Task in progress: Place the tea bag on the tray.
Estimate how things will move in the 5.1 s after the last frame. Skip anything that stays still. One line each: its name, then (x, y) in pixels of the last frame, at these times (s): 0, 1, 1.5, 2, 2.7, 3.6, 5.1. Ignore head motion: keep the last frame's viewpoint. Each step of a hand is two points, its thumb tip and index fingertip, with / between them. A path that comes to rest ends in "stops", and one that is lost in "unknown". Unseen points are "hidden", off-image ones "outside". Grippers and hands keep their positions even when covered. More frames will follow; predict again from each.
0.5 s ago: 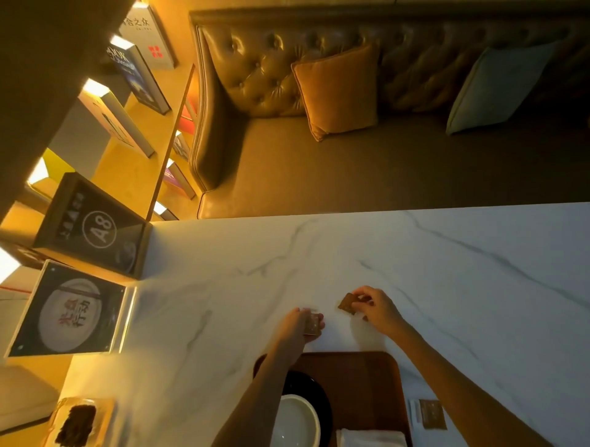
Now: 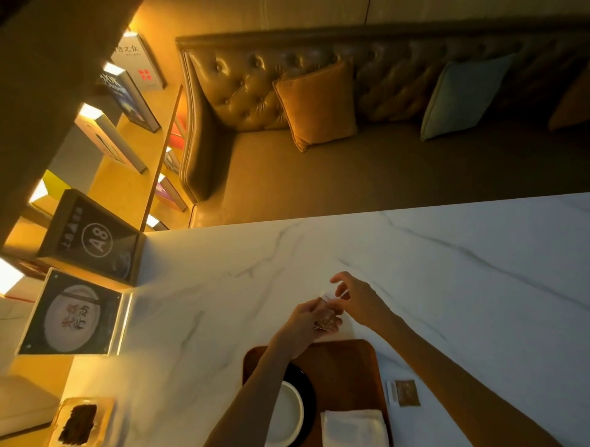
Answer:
brown and white tea bag: (325, 320) (375, 377) (464, 349) (459, 326) (448, 322) (445, 318) (371, 443)
left hand: (330, 309)/(339, 310) (383, 388)/(384, 374) (469, 357)/(474, 351) (444, 325)/(452, 314) (435, 322)/(438, 315) (431, 318)/(427, 306) (352, 443)/(349, 431)
right hand: (328, 300)/(329, 285) (411, 396)/(418, 393) (463, 362)/(470, 355) (476, 332)/(471, 323) (458, 324)/(456, 315) (458, 324)/(457, 308) (393, 433)/(386, 416)

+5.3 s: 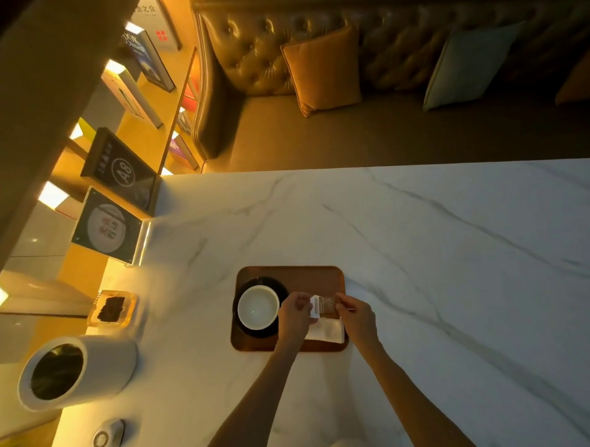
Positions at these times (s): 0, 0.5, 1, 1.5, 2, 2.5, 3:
brown and white tea bag: (324, 307) (318, 290) stops
left hand: (307, 306)/(309, 299) (305, 288)/(305, 283) (312, 304)/(317, 286) (307, 305)/(317, 288) (309, 321)/(309, 311) (307, 333)/(305, 316) (303, 360)/(309, 329)
right hand: (339, 305)/(338, 295) (335, 291)/(334, 282) (320, 301)/(321, 288) (323, 297)/(323, 287) (331, 321)/(336, 315) (335, 317)/(337, 317) (331, 342)/(331, 320)

